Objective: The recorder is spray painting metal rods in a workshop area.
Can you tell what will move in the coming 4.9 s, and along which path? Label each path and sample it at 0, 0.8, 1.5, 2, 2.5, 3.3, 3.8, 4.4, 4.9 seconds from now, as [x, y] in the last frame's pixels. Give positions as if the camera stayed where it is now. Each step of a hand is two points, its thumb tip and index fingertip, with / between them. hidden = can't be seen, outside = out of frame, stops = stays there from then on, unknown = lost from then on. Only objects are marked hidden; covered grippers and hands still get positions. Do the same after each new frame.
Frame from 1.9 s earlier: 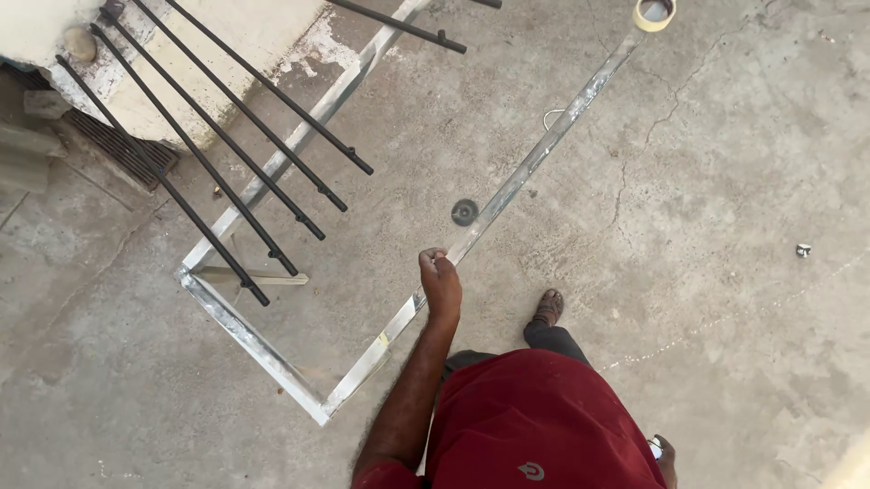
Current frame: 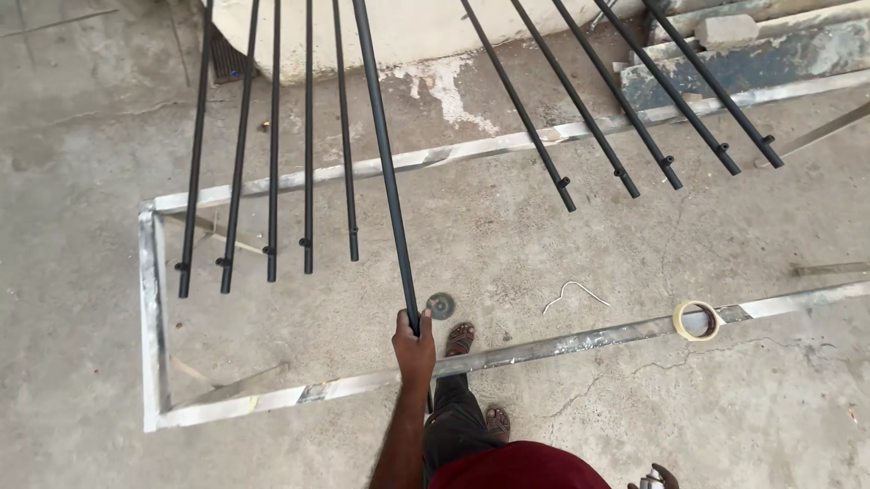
black metal rod: [385, 156] [317, 437] outside outside outside outside [174, 461] [139, 451] [147, 436]
white spray paint can: [650, 482] outside outside outside outside [452, 449] [372, 320] stops
left hand: [427, 313]/[421, 326] outside outside outside outside outside outside outside outside
right hand: [623, 474]/[655, 455] outside/[661, 486] outside/[579, 478] outside/[551, 450] [539, 482]/[555, 443] [417, 436]/[417, 396] [361, 329]/[349, 299] [363, 326]/[353, 296] [364, 328]/[356, 298]

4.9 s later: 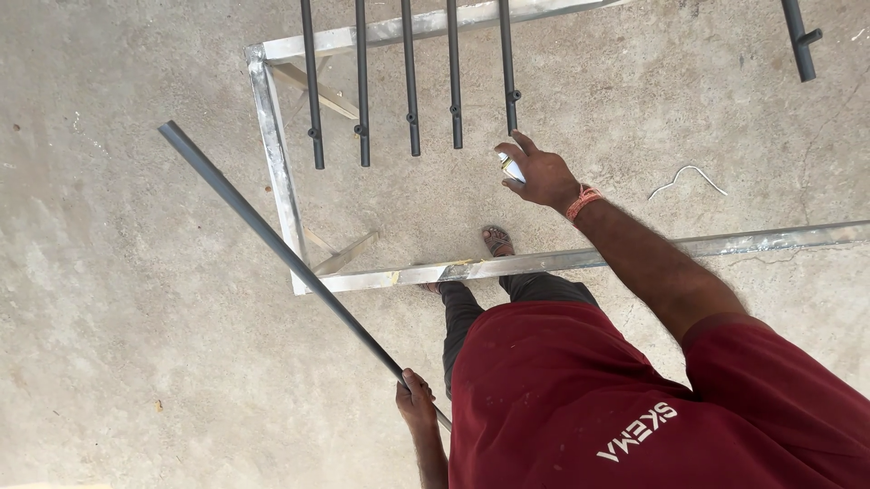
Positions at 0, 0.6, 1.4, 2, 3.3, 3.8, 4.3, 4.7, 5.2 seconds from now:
black metal rod: [310, 278] [324, 246] [99, 293] [0, 282] outside [83, 26] [100, 20] [82, 12] [78, 37]
white spray paint can: [523, 173] [509, 246] [271, 348] [174, 377] [47, 161] outside outside outside outside
left hand: [404, 369]/[421, 387] [406, 363]/[419, 380] [258, 402]/[273, 406] [173, 400]/[182, 392] outside/[20, 199] [51, 153]/[58, 181] [2, 92]/[4, 119] outside outside
right hand: [507, 186]/[501, 148] [478, 247]/[469, 207] [260, 370]/[221, 339] [174, 397]/[120, 371] [20, 143]/[18, 90] outside outside outside outside

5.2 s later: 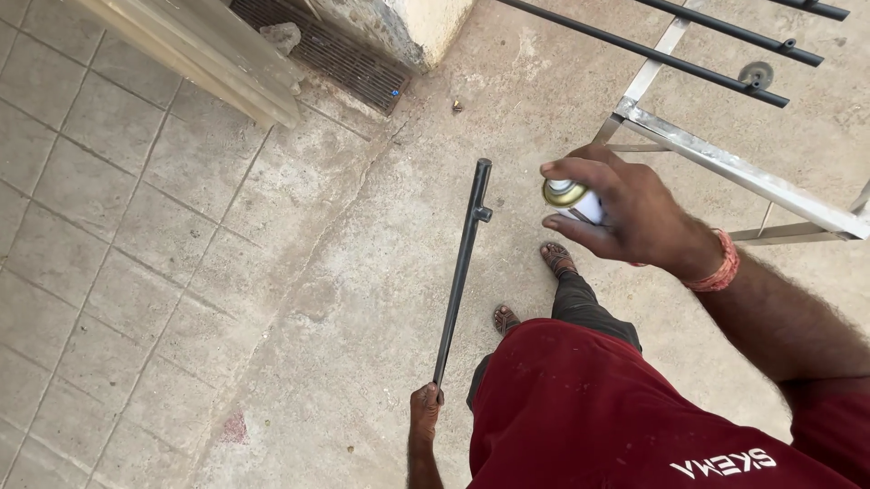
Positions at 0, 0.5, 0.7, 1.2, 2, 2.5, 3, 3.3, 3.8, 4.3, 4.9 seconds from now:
black metal rod: [458, 285] [469, 284] [471, 284] [479, 286] [479, 279] [474, 275] [481, 275] stops
white spray paint can: [585, 208] [588, 241] [636, 206] [622, 201] [576, 222] [580, 175] [620, 155] [574, 206] [592, 182] [620, 155] [579, 229]
left hand: [432, 381]/[438, 401] [436, 379]/[439, 400] [433, 379]/[435, 399] [437, 377]/[439, 390] [433, 371]/[446, 399] [435, 371]/[447, 403] [439, 369]/[449, 406] [443, 370]/[453, 402] [453, 372]/[451, 391] [457, 370]/[454, 390] [456, 367]/[461, 388]
right hand: [551, 228]/[556, 167] [559, 263]/[555, 209] [595, 196]/[613, 138] [583, 198]/[595, 154] [547, 240]/[539, 205] [547, 182]/[554, 149] [581, 148]/[602, 109] [542, 222]/[530, 190] [564, 192]/[571, 152] [585, 166]/[597, 129] [544, 251]/[525, 226]

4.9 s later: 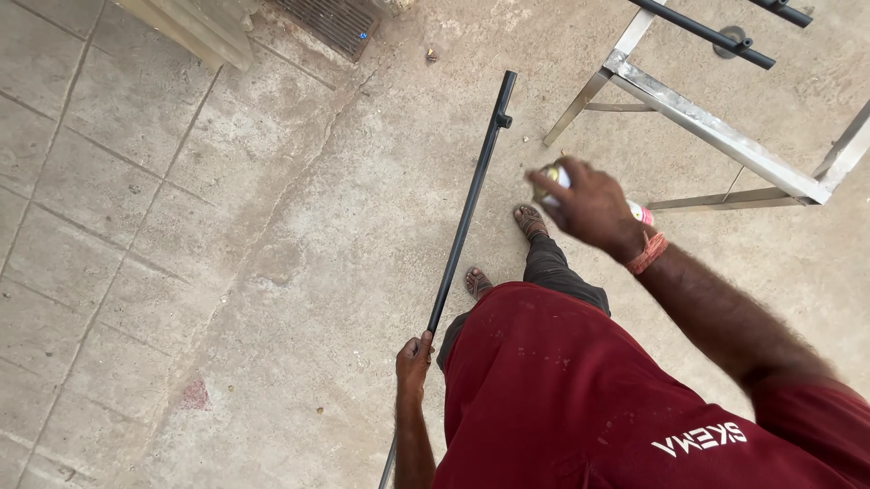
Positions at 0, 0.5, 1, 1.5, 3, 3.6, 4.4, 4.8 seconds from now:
black metal rod: [457, 244] [455, 249] [455, 251] [439, 236] [353, 343] [364, 350] [365, 352] [389, 361]
white spray paint can: [574, 193] [552, 163] [586, 113] [521, 218] [396, 310] [378, 308] [318, 290] [361, 307]
left hand: [428, 330]/[430, 351] [428, 331]/[426, 355] [434, 331]/[432, 356] [430, 333]/[439, 353] [514, 419]/[548, 415] [511, 412]/[541, 405] [506, 411]/[525, 410] [504, 409]/[518, 410]
right hand: [535, 214]/[519, 187] [522, 177]/[511, 145] [549, 117]/[563, 75] [503, 241]/[485, 210] [417, 354]/[384, 378] [390, 359]/[365, 385] [330, 331]/[295, 343] [374, 344]/[350, 365]

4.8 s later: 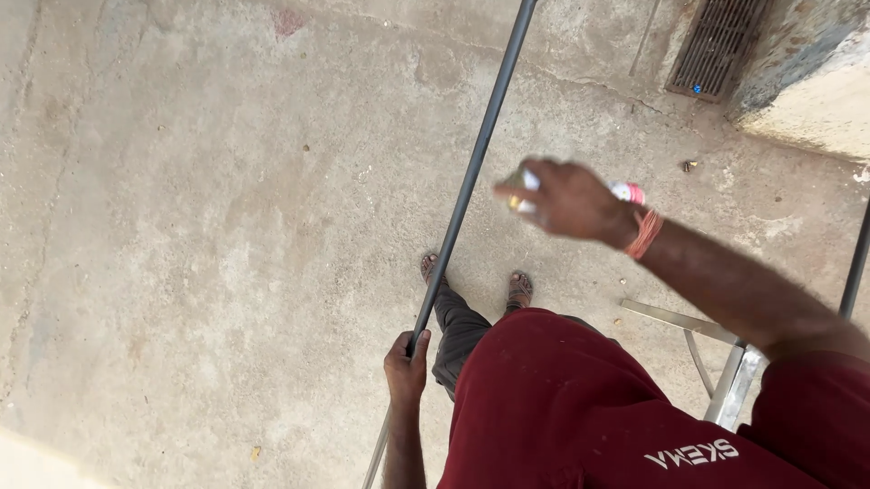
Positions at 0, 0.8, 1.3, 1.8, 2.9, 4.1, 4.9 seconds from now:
black metal rod: [458, 217] [459, 233] [461, 221] [460, 224] [455, 205] [354, 181] [241, 200]
white spray paint can: [557, 193] [556, 247] [556, 192] [673, 32] [543, 249] [585, 289] [600, 246]
left hand: [425, 333]/[423, 347] [430, 333]/[422, 333] [432, 331]/[422, 334] [431, 330]/[420, 335] [427, 327]/[445, 341] [354, 196]/[388, 207] [203, 183]/[266, 180]
right hand: [514, 208]/[494, 186] [505, 264]/[475, 250] [508, 207]/[488, 181] outside [501, 280]/[468, 261] [549, 275]/[566, 231] [568, 251]/[571, 199]

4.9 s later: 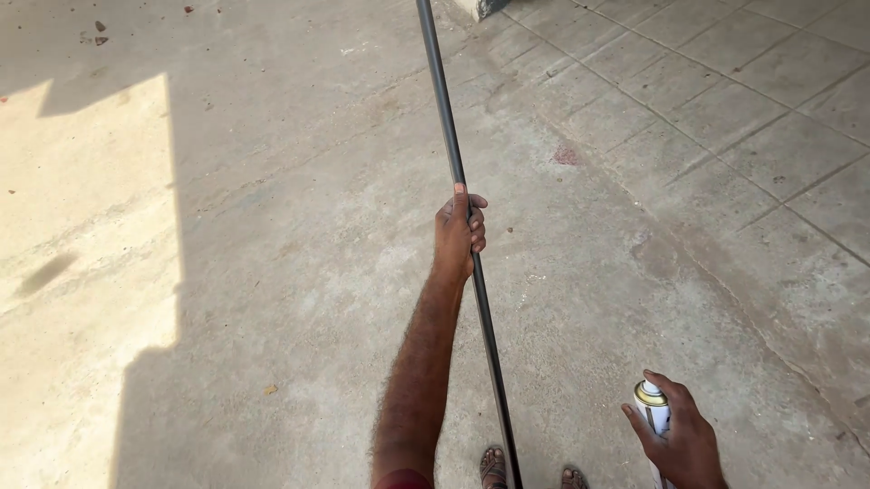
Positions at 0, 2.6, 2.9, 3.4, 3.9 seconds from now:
black metal rod: [464, 204] [528, 112] [535, 131] [535, 176] [532, 204]
white spray paint can: [658, 424] outside outside [714, 64] hidden
left hand: [458, 182]/[483, 205] [509, 297]/[528, 317] [510, 295]/[528, 312] [519, 305]/[534, 321] [520, 307]/[532, 317]
right hand: [628, 409]/[656, 371] outside outside [607, 106]/[565, 32] unknown

